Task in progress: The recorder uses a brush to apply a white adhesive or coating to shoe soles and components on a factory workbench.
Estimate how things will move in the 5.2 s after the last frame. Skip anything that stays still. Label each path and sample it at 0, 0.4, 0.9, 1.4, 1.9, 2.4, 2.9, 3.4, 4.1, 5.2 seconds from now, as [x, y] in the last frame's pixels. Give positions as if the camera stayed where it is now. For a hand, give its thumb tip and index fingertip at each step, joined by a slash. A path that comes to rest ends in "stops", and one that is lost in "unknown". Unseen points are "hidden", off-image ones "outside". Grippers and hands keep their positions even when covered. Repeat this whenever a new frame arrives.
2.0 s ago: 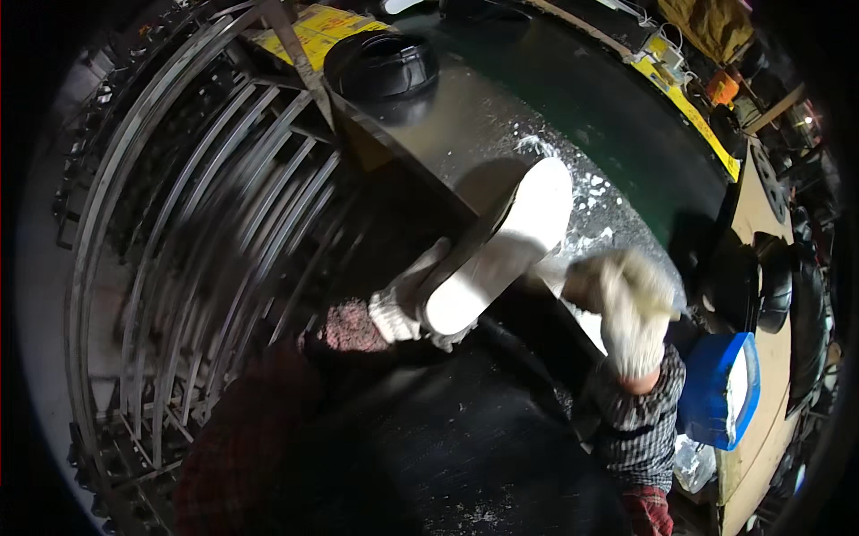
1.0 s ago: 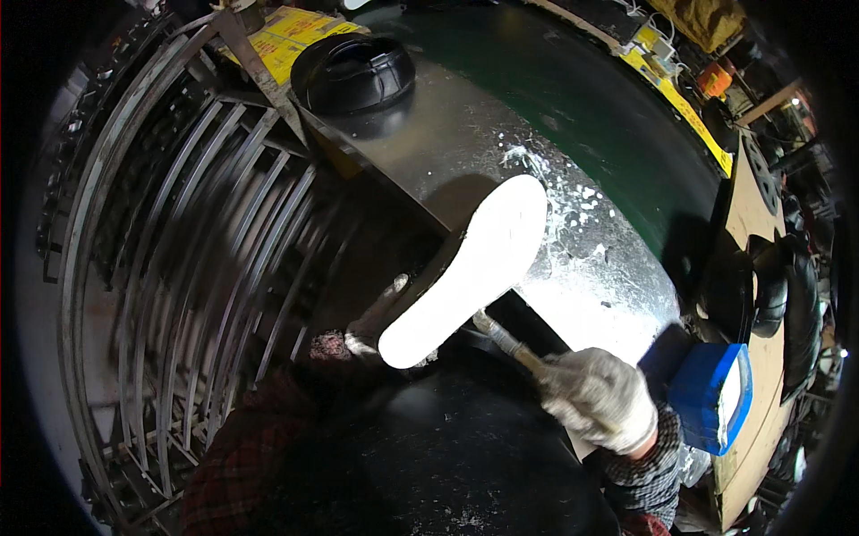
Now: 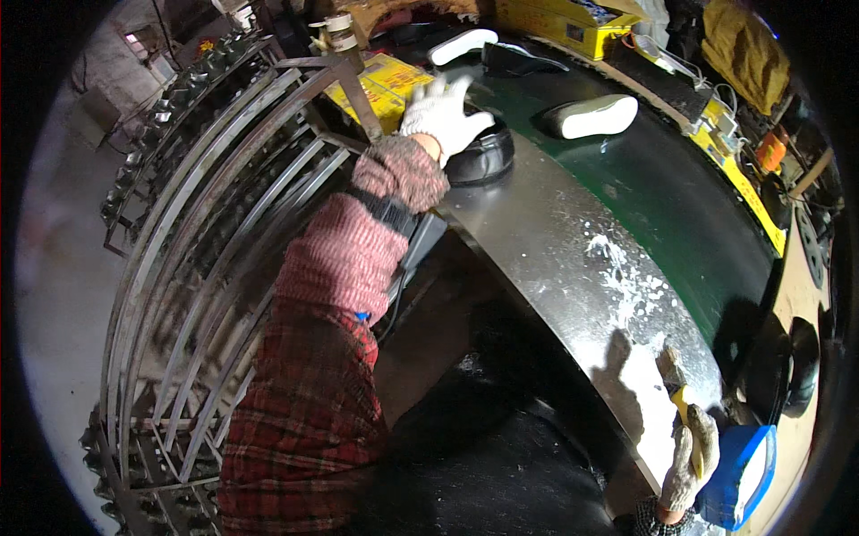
yellow-handled brush: [678, 395] [667, 379] [777, 480] [731, 528] [687, 389] [589, 440] [703, 433] [665, 412] [644, 283] [580, 246]
black shoe upper: [479, 150] [466, 141] [573, 232] [610, 354] [584, 331] [623, 304] [623, 325] [600, 217] [570, 114] [570, 114]
left hand: [482, 112]/[467, 79] [445, 115]/[438, 108] [523, 247]/[547, 261] [599, 361]/[578, 374] [579, 351]/[590, 340] [599, 343]/[592, 343] [617, 360]/[625, 336] [611, 277]/[620, 244] [386, 378]/[388, 368] [414, 329]/[406, 320]
right hand: [685, 433]/[694, 413] [673, 417]/[680, 398] unknown

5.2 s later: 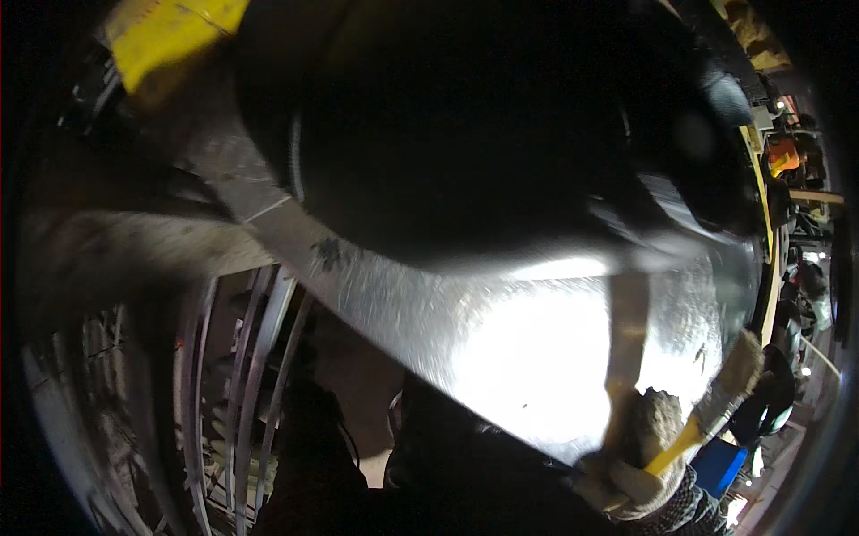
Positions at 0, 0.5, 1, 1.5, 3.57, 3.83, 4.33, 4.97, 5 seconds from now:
yellow-handled brush: [694, 429] [659, 425] [740, 492] [713, 509] [650, 517] [677, 491] [744, 492] [701, 516] [706, 514]
green shoe last with white sole: hidden hidden [616, 465] [556, 431] [565, 348] [688, 190] [699, 72] stops
black shoe upper: [456, 134] [456, 134] [456, 134] [456, 134] [456, 134] [456, 134] [447, 75] [638, 420] [640, 426]
left hand: [325, 325]/[309, 310] [374, 488]/[394, 432] outside/[652, 514] [541, 516]/[570, 505] [549, 465]/[580, 439] [722, 400]/[723, 325] [362, 67]/[351, 25] [641, 465]/[626, 488] [642, 472]/[628, 493]
right hand: [594, 462]/[609, 453] [599, 485]/[620, 480] [727, 506]/[732, 500] [719, 516]/[718, 508] [650, 529]/[641, 532] [658, 514]/[668, 510] [727, 507]/[733, 503] [698, 532]/[696, 527] [704, 528]/[703, 522]

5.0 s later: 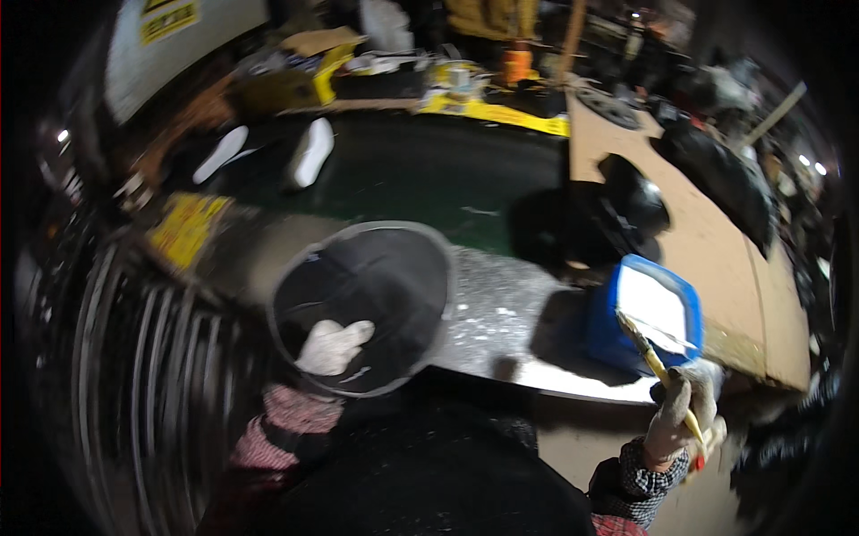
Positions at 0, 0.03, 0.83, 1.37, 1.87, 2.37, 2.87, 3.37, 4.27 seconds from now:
yellow-handled brush: [652, 359] [641, 348] [272, 333] [441, 315] [451, 260] [402, 280] [410, 276] [304, 274] [334, 309]
black shoe upper: [362, 308] [366, 311] [375, 273] [368, 254] [317, 290] [327, 199] [297, 161] stops
left hand: [365, 327]/[359, 347] [364, 330]/[360, 349] [378, 333]/[384, 332] [337, 253]/[347, 259] [317, 309]/[321, 314] [302, 210]/[304, 203] [281, 334]/[298, 335] [323, 478]/[322, 475] [294, 414]/[302, 413]
right hand: [680, 379]/[672, 377] [667, 365]/[659, 360] [298, 371]/[287, 335] [467, 333]/[466, 316] [478, 288]/[475, 273] [421, 304]/[422, 281] [433, 286]/[439, 272] [322, 331]/[306, 305] [332, 350]/[307, 324]

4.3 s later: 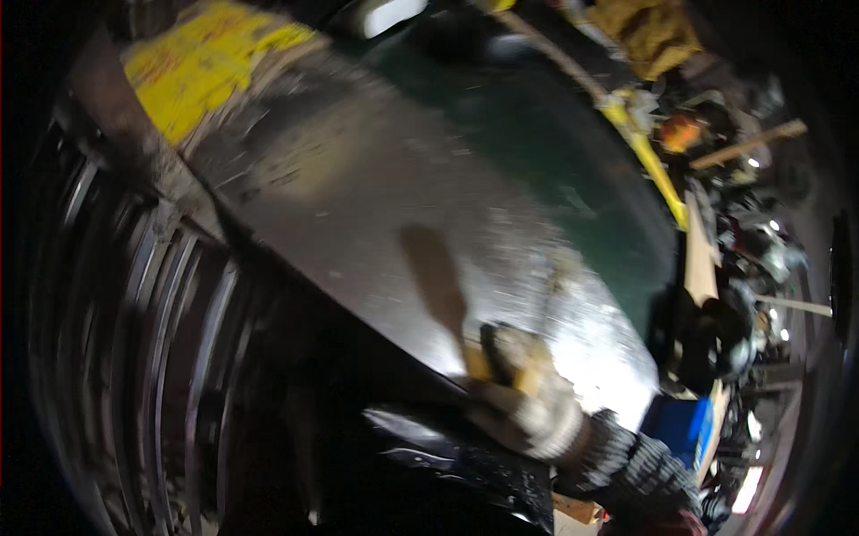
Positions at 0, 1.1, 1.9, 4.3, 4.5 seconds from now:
yellow-handled brush: [529, 368] [708, 444] [645, 453] [691, 464] [780, 399]
green shoe last with white sole: hidden outside [606, 506] [750, 419] [806, 365]
left hand: [261, 363]/[267, 359] [513, 510]/[519, 511] [452, 459]/[508, 471] [514, 274]/[512, 287] [574, 228]/[567, 232]
right hand: [483, 412]/[477, 378] [715, 446]/[710, 443] [654, 455]/[646, 449] [677, 486]/[699, 478] [758, 425]/[761, 410]

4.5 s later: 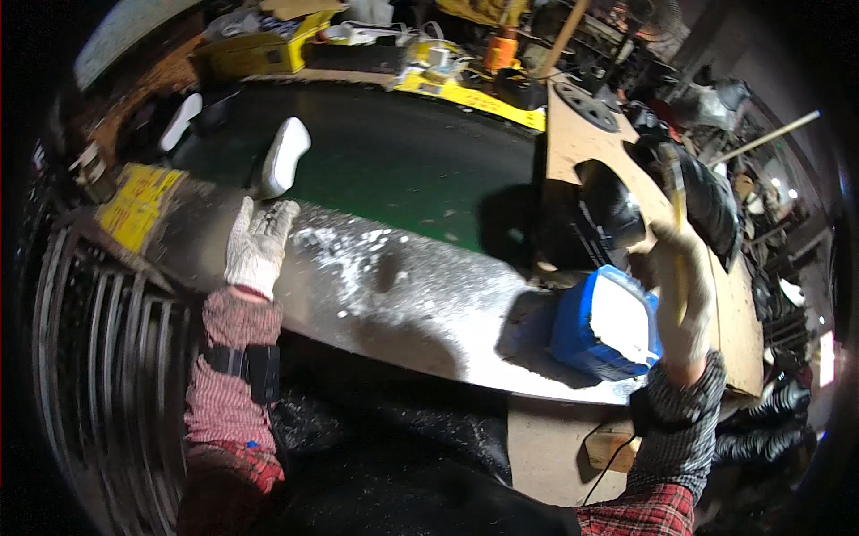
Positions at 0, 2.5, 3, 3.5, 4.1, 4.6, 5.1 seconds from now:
yellow-handled brush: [678, 208] [662, 333] [674, 368] [439, 336] [325, 337] [519, 383] [476, 379]
black shoe upper: hidden [205, 239] [379, 335] [364, 364] [362, 329] [375, 295] [332, 317]
left hand: [283, 200]/[295, 203] [184, 291]/[191, 263] [388, 373]/[391, 342] [372, 391]/[380, 370] [376, 356]/[382, 344] [353, 332]/[360, 336] [331, 329]/[341, 318]
right hand: [661, 262]/[654, 240] [673, 371]/[690, 344] [679, 377]/[687, 373] [486, 346]/[481, 316] [381, 365]/[375, 338] [547, 397]/[542, 383] [510, 386]/[501, 378]

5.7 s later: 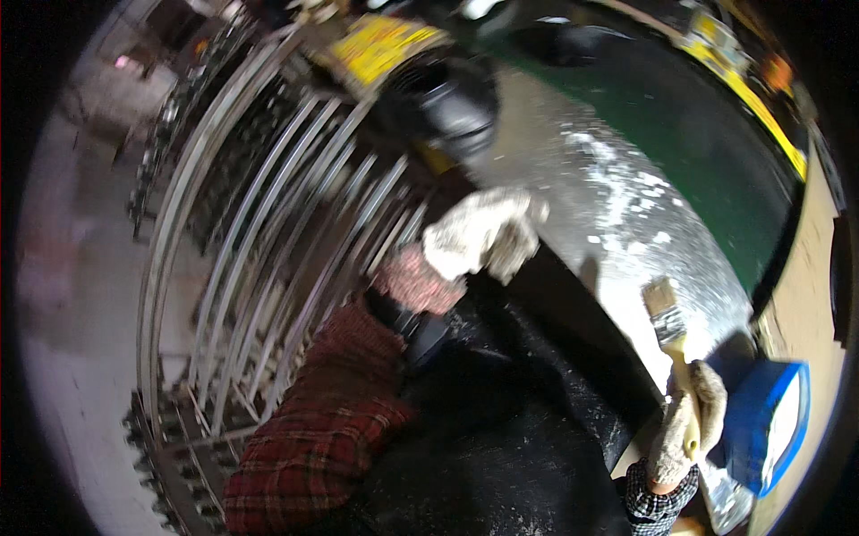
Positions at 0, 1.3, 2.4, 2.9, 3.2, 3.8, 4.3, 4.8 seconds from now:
yellow-handled brush: [676, 351] [586, 183] [787, 465] [684, 277] [608, 372] [565, 418] [687, 282] [630, 323]
green shoe last with white sole: hidden [381, 299] [560, 285] [567, 298] [568, 298] [579, 292] [562, 297] [576, 99]
left hand: [520, 205]/[536, 216] [386, 306]/[397, 303] [496, 292]/[533, 345] [501, 291]/[550, 324] [502, 295]/[551, 328] [504, 296]/[551, 317] [491, 287]/[532, 334] [509, 124]/[537, 136]
right hand: [683, 398]/[698, 374] [537, 239]/[539, 220] unknown

